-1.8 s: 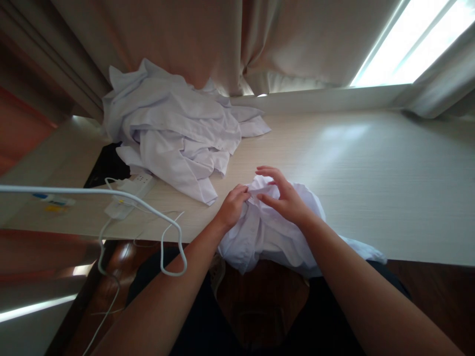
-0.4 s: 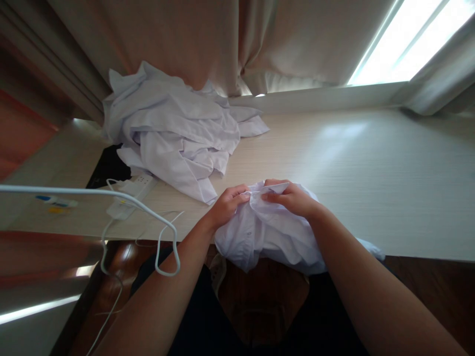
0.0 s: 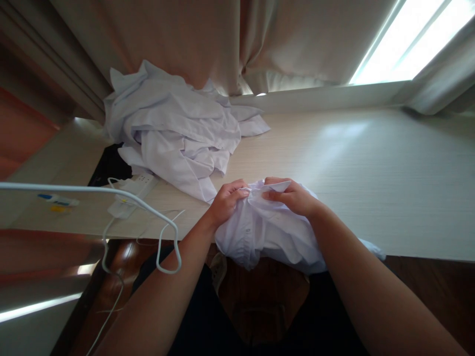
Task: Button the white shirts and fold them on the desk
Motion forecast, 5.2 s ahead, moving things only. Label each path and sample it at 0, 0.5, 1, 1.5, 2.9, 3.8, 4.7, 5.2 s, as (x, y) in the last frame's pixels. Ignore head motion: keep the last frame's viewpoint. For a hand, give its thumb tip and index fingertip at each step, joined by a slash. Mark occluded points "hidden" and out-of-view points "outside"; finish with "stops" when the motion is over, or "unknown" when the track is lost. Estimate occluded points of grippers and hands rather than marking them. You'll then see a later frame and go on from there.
white collared shirt: (272, 224) (279, 217) (279, 219) (281, 221) (272, 220) stops
left hand: (249, 192)/(250, 200) (260, 207)/(245, 210) (266, 208)/(263, 210) (261, 191)/(266, 194) (262, 200)/(262, 202) stops
right hand: (265, 196)/(272, 198) (282, 173)/(282, 176) unknown

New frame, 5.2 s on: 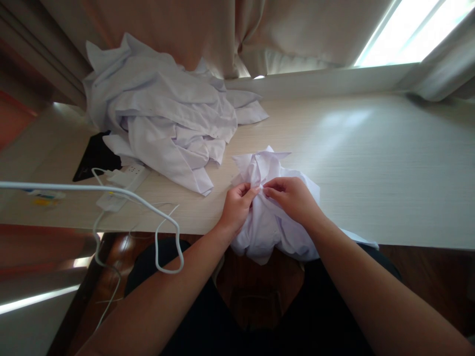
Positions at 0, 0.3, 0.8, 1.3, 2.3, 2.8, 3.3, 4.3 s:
left hand: (260, 188)/(260, 190) (259, 188)/(258, 189) (260, 188)/(256, 192) (260, 188)/(253, 191) (260, 189)/(250, 185) (259, 189)/(254, 186) (259, 188)/(259, 187) (260, 189)/(258, 191)

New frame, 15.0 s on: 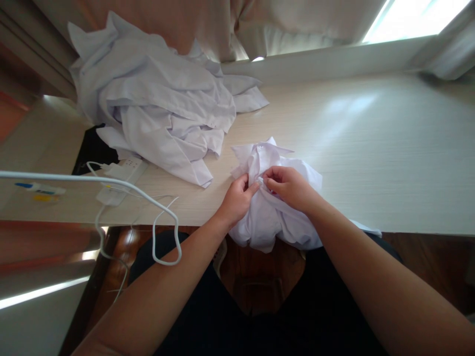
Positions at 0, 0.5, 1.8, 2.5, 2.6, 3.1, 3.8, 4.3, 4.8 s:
left hand: (265, 183)/(265, 177) (258, 178)/(260, 179) (252, 172)/(249, 184) (249, 170)/(246, 181) (247, 170)/(246, 181) (245, 168)/(242, 179) (242, 165)/(240, 174) (245, 162)/(244, 173) (246, 163)/(245, 172)
right hand: (265, 181)/(265, 185) (264, 181)/(265, 184) (258, 201)/(263, 202) (267, 203)/(274, 196) (272, 206)/(278, 199) (286, 203)/(299, 201) (297, 199)/(302, 199) (284, 206)/(296, 205) (267, 210)/(280, 205)

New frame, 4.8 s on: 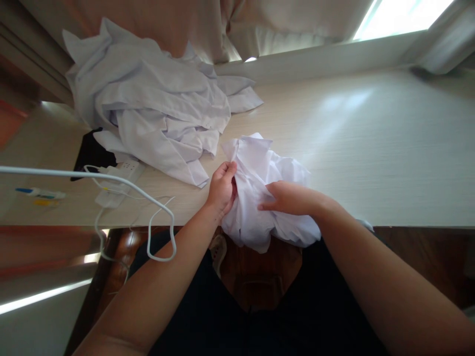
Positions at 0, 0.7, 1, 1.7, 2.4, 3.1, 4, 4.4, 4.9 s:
white collared shirt: (269, 197) (274, 198) stops
left hand: (237, 162)/(237, 171) (267, 190)/(260, 193) (276, 187)/(270, 190) (270, 184)/(272, 179) (266, 181)/(268, 177) (259, 181)/(260, 182) (265, 183)/(265, 186) (265, 185)/(264, 193) (268, 185)/(265, 195)
right hand: (260, 207)/(272, 202) (275, 175)/(274, 177) (271, 179)/(271, 180) (268, 180)/(270, 182) (265, 175)/(264, 179) (293, 181)/(299, 184) (270, 183)/(270, 187) (279, 188)/(268, 190) (280, 200)/(266, 196)

